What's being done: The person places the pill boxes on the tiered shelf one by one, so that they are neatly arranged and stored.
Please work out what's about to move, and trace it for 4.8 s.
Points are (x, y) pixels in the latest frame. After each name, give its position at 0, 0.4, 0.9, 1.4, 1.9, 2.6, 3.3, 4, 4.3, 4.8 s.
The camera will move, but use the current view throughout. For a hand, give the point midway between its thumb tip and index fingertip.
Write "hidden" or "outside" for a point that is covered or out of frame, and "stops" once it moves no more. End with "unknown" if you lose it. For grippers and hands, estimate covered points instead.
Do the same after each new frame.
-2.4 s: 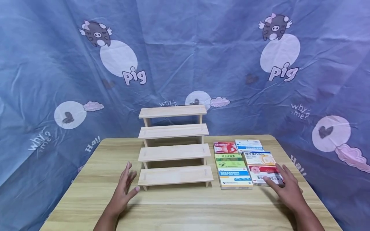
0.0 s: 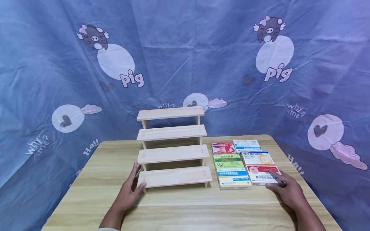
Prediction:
red and white pill box: (264, 175) (263, 175) (265, 174) (266, 174) (269, 168) (274, 160) (268, 153) (245, 129) (233, 121) (209, 105)
right hand: (274, 177) (276, 177) (278, 176) (279, 176) (284, 173) (287, 167) (280, 161) (256, 136) (243, 129) (218, 113)

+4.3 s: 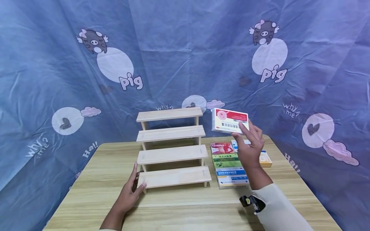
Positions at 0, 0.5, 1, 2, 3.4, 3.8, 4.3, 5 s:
red and white pill box: (231, 121) (207, 106) (186, 101) (161, 106) (155, 113) stops
right hand: (240, 129) (216, 114) (195, 106) (168, 106) (162, 112) (166, 111) (178, 113) (195, 120)

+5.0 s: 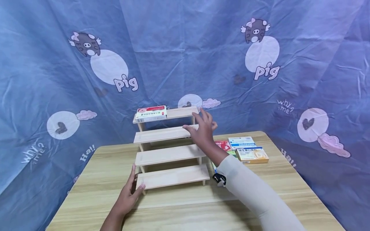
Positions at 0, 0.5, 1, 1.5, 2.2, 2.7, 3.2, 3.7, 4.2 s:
right hand: (191, 119) (206, 132) (221, 137) (237, 141) (250, 147) (258, 148) (262, 151) (262, 155) (261, 157)

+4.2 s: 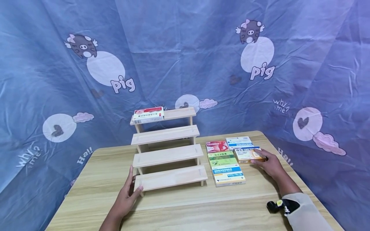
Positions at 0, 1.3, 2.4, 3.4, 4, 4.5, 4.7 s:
orange and white pill box: (250, 155) (251, 155) (250, 154) (248, 148) (240, 136) (230, 125) (226, 120)
right hand: (259, 156) (260, 157) (261, 155) (257, 148) (248, 136) (240, 124) (235, 120)

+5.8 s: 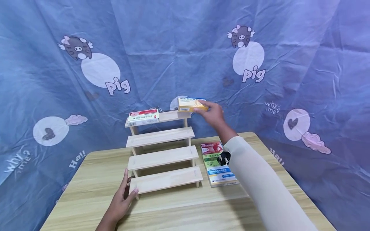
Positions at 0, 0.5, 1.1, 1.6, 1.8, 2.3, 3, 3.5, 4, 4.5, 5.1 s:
orange and white pill box: (193, 105) (183, 104) (176, 108) (174, 112) stops
right hand: (201, 104) (190, 103) (182, 106) (180, 109) (179, 111) (181, 110) (194, 112) (209, 120) (219, 124) (227, 130) (239, 134)

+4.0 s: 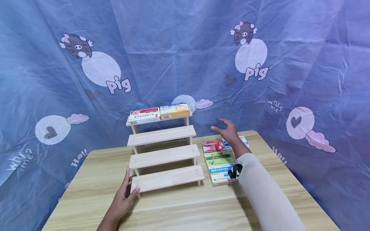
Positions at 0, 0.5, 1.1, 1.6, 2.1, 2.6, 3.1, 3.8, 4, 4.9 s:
right hand: (220, 123) (228, 129) (240, 132) (246, 138) (244, 142) (244, 145) stops

